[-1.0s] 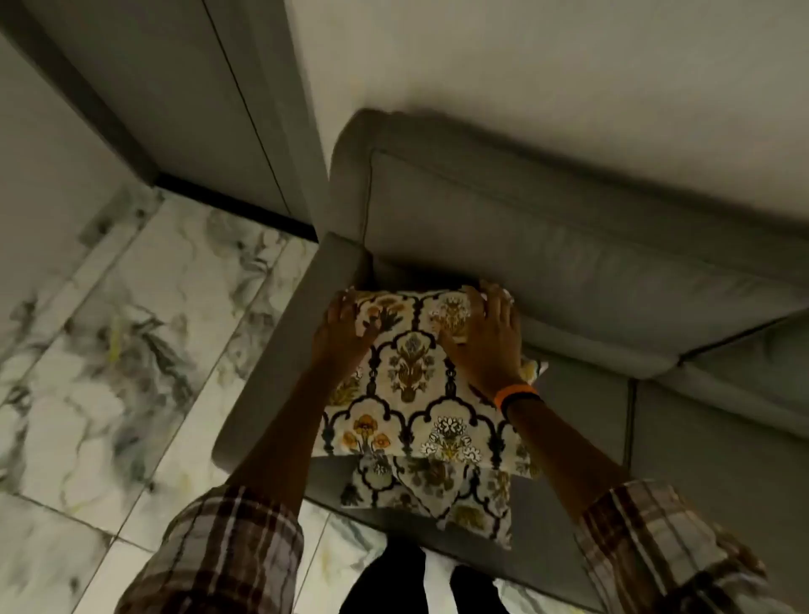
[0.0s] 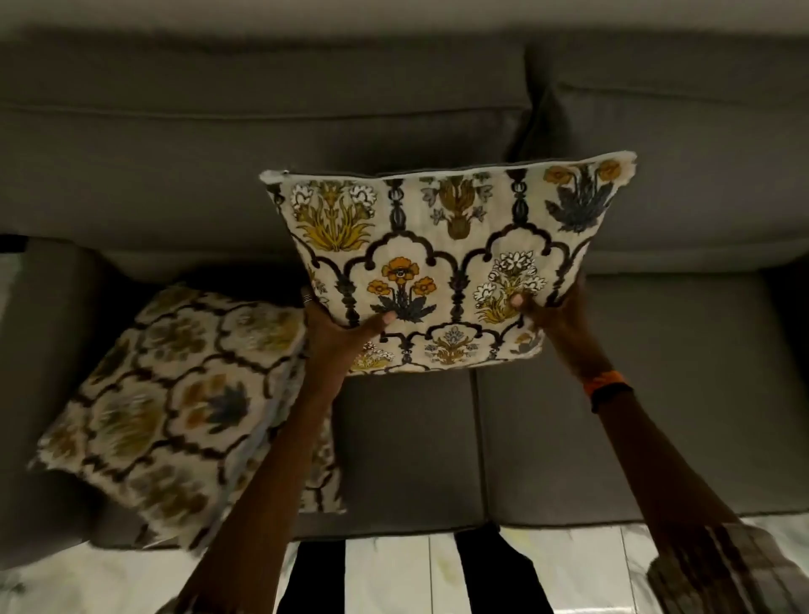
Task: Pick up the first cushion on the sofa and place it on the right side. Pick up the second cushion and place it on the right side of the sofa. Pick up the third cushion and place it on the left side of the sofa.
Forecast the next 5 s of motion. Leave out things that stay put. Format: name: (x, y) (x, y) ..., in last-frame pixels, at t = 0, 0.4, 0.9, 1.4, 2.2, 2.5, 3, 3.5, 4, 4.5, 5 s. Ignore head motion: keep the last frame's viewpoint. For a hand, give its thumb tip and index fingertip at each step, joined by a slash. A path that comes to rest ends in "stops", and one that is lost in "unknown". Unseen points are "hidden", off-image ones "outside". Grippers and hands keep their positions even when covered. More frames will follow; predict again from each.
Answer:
floral patterned cushion: (445, 263) (464, 274) (474, 286) stops
floral patterned cushion: (177, 405) (177, 405) (177, 405) (208, 405) (411, 260) (709, 260) (769, 276) (793, 273) outside hidden hidden
floral patterned cushion: (322, 468) (322, 468) (322, 468) (322, 468) (322, 468) (322, 468) hidden hidden hidden (252, 420) (259, 407)
left hand: (402, 318)/(330, 275) (447, 315)/(407, 285) (409, 313)/(357, 289) (143, 329)/(109, 340) (333, 278)/(270, 251) (795, 250)/(712, 212) outside (784, 284)/(757, 258) (752, 323)/(686, 276) (341, 388)/(322, 360) (178, 369)/(160, 357)
right hand: (509, 298)/(538, 252) (526, 308)/(551, 265) (485, 346)/(517, 334) (194, 371)/(270, 357) (504, 288)/(508, 269) (718, 315)/(690, 301) (789, 313)/(767, 319) outside (790, 333)/outside (383, 387)/(409, 369) (267, 367)/(302, 344)

